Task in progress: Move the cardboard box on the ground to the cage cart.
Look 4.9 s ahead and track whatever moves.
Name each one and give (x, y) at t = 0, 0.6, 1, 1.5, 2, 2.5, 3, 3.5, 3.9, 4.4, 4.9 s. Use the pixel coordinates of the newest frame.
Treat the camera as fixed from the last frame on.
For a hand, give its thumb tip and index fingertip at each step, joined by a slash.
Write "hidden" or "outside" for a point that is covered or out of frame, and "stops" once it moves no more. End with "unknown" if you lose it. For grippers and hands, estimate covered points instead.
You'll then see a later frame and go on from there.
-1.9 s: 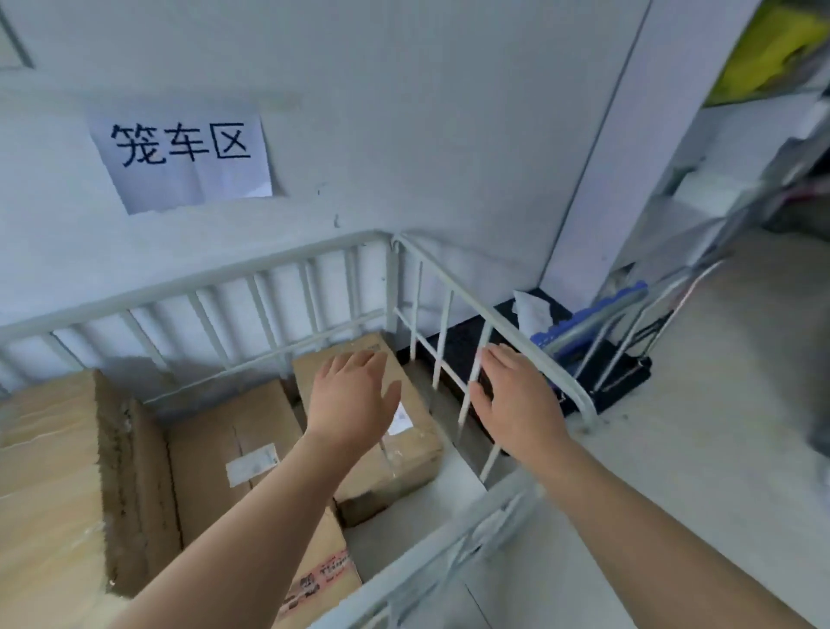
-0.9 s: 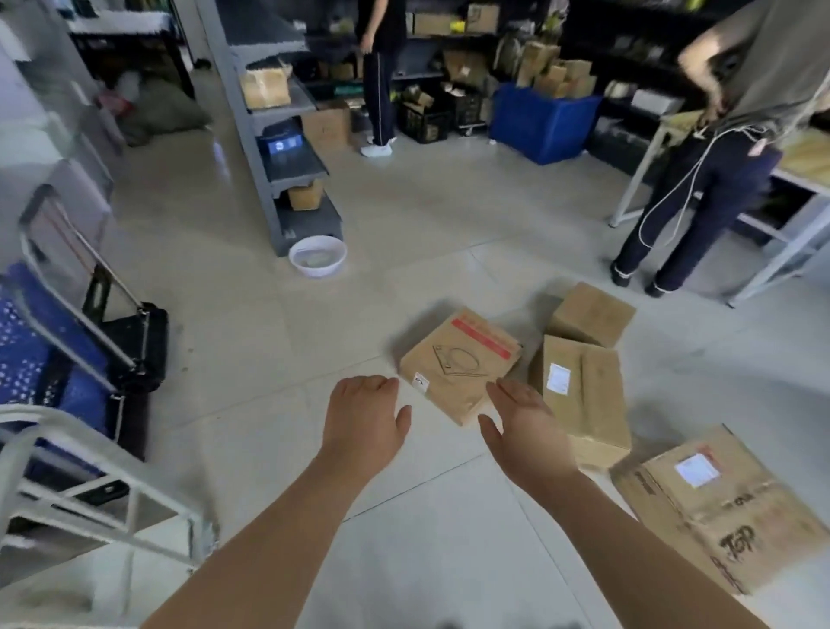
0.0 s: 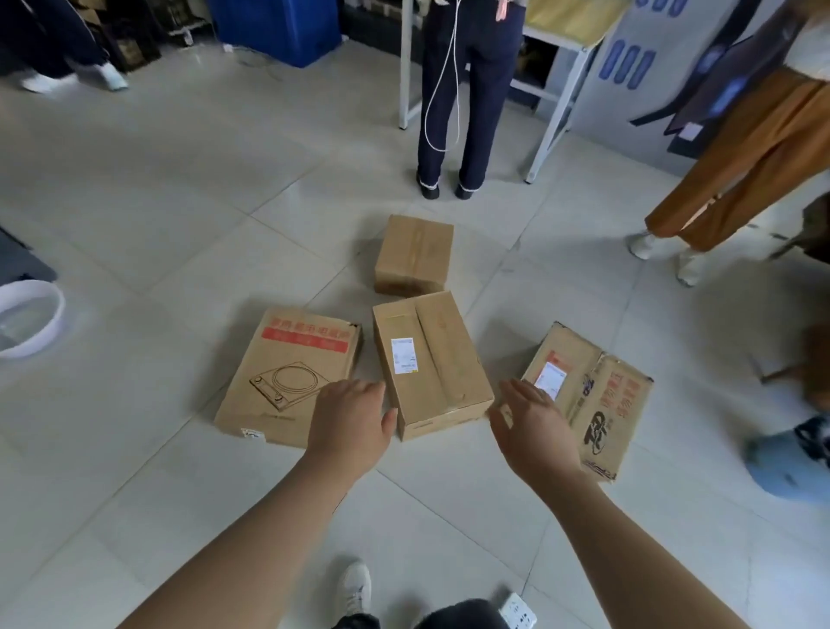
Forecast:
long cardboard box with red 40 and green print: (432, 362) (432, 362) (432, 362) (426, 354) (421, 325) (354, 268) (61, 451) hidden hidden hidden hidden
left hand: (392, 401)/(378, 395) (431, 370)/(418, 358) (427, 388)/(407, 370) (430, 394)/(400, 371) (419, 348)/(382, 334) (372, 306)/(304, 302) (123, 549)/outside unknown
right hand: (495, 406)/(500, 384) (492, 361)/(492, 354) (472, 376)/(476, 360) (461, 377)/(469, 358) (455, 332)/(464, 320) (419, 267)/(419, 237) (190, 386)/(166, 320) unknown

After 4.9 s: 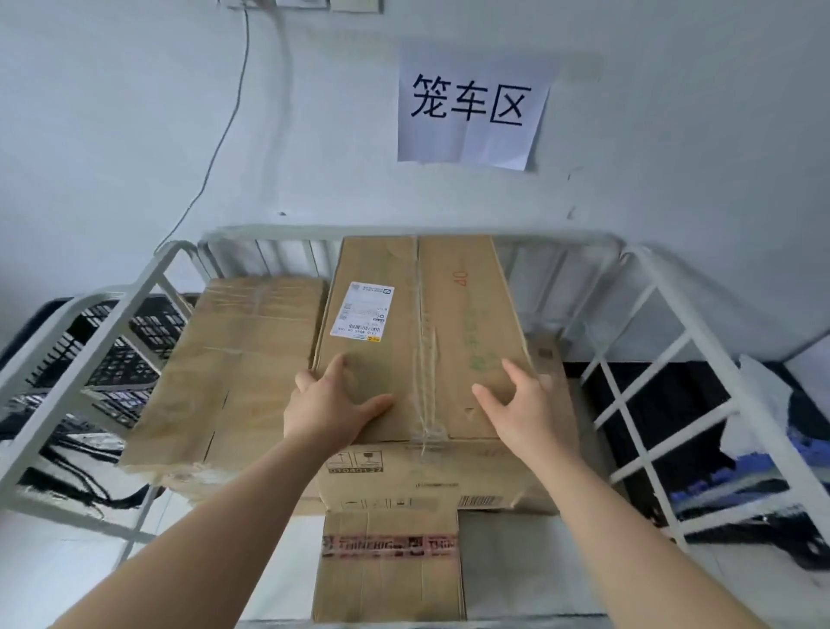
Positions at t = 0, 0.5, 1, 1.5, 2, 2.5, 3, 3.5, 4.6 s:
long cardboard box with red 40 and green print: (420, 357) (405, 347) (394, 367) (391, 382) stops
left hand: (393, 395)/(344, 353) (385, 378)/(350, 352) (376, 402)/(344, 379) (372, 432)/(341, 400) (391, 391)/(380, 381) (491, 382)/(486, 369) outside unknown
right hand: (478, 382)/(506, 353) (443, 369)/(464, 355) (427, 395)/(445, 380) (424, 420)/(444, 398) (442, 388)/(453, 372) (555, 405)/(574, 396) outside unknown

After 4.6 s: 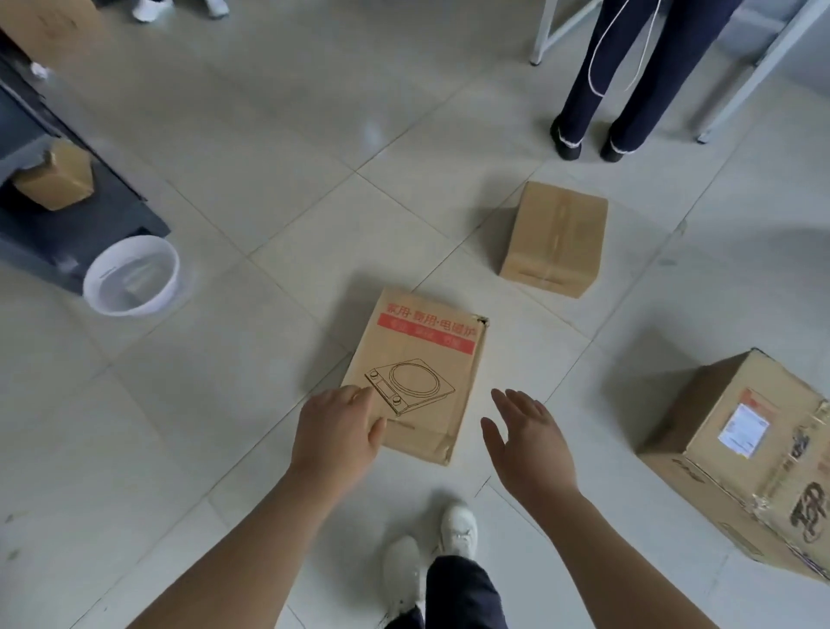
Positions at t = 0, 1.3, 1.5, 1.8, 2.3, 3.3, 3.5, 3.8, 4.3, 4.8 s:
flat induction cooker box with red stripe: (418, 374) (415, 371) (414, 372) (400, 357) (303, 307) hidden hidden hidden hidden hidden
left hand: (378, 422)/(367, 403) (373, 417)/(359, 380) (376, 413)/(359, 379) (360, 390)/(340, 360) (260, 385)/(209, 356) unknown
right hand: (487, 418)/(495, 387) (433, 425)/(446, 404) (438, 419)/(455, 401) (433, 391)/(448, 375) (375, 338)/(390, 307) unknown

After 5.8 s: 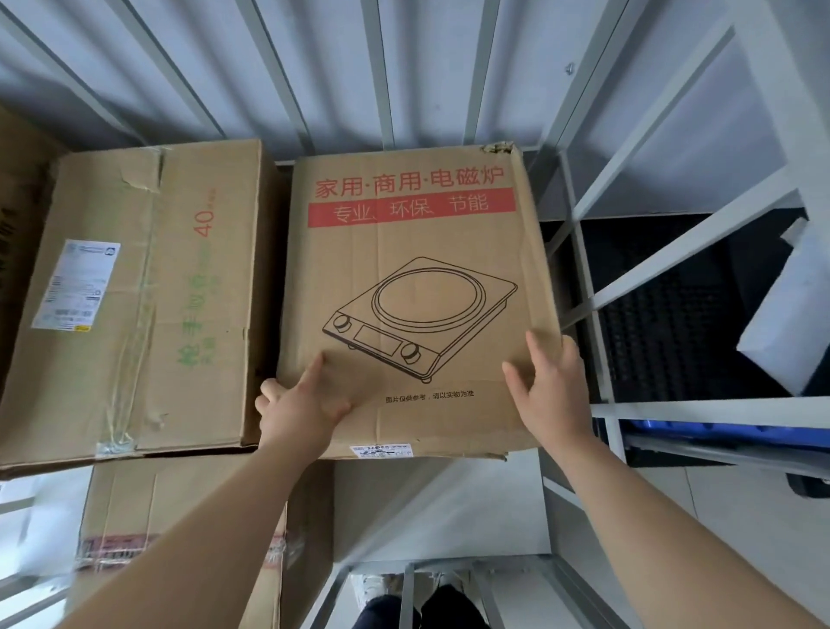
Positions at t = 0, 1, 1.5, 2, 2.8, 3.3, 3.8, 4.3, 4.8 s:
left hand: (348, 395)/(317, 347) (356, 371)/(338, 290) unknown
right hand: (507, 365)/(529, 334) (556, 373)/(587, 311) unknown

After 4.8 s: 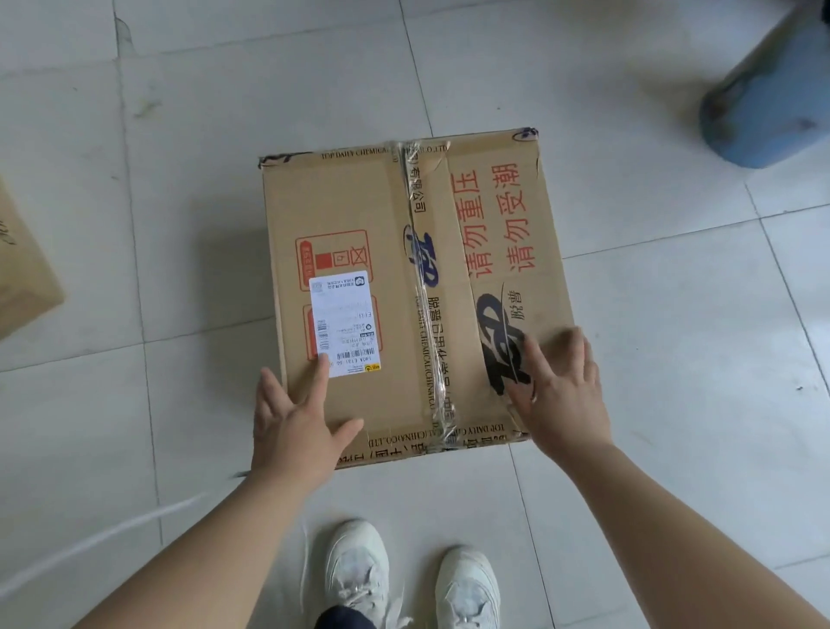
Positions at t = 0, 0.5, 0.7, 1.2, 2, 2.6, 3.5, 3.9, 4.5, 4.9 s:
left hand: (359, 413)/(320, 351) (369, 397)/(310, 319) (335, 400)/(264, 308) unknown
right hand: (507, 380)/(529, 332) (515, 363)/(545, 310) (527, 354)/(562, 292) unknown

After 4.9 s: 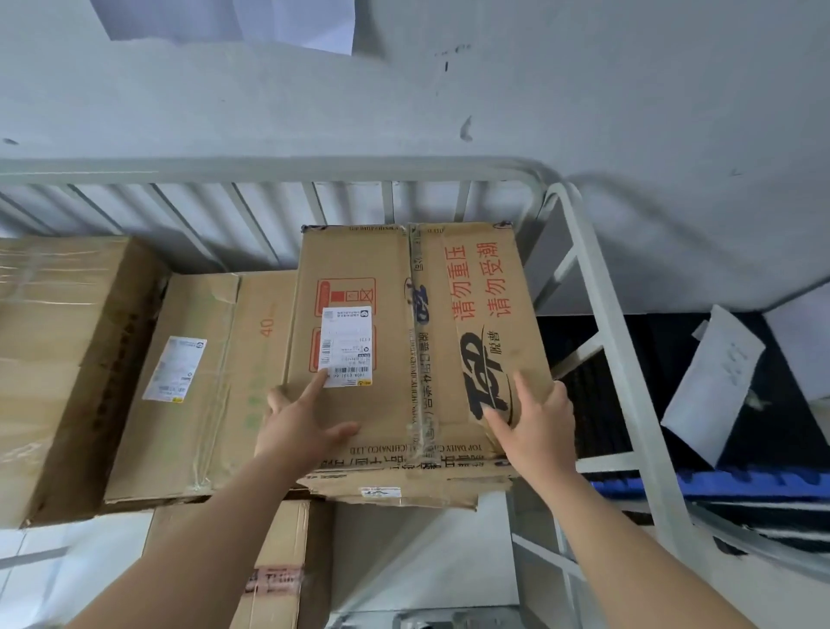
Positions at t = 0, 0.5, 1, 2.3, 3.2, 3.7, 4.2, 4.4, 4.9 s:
taped cardboard box with TOP logo: (415, 348) (417, 347) (404, 362) hidden hidden hidden hidden hidden hidden
left hand: (358, 424)/(323, 366) (363, 430)/(331, 372) (366, 409)/(360, 375) unknown
right hand: (485, 406)/(515, 373) (480, 413)/(516, 373) (491, 422)/(515, 398) unknown

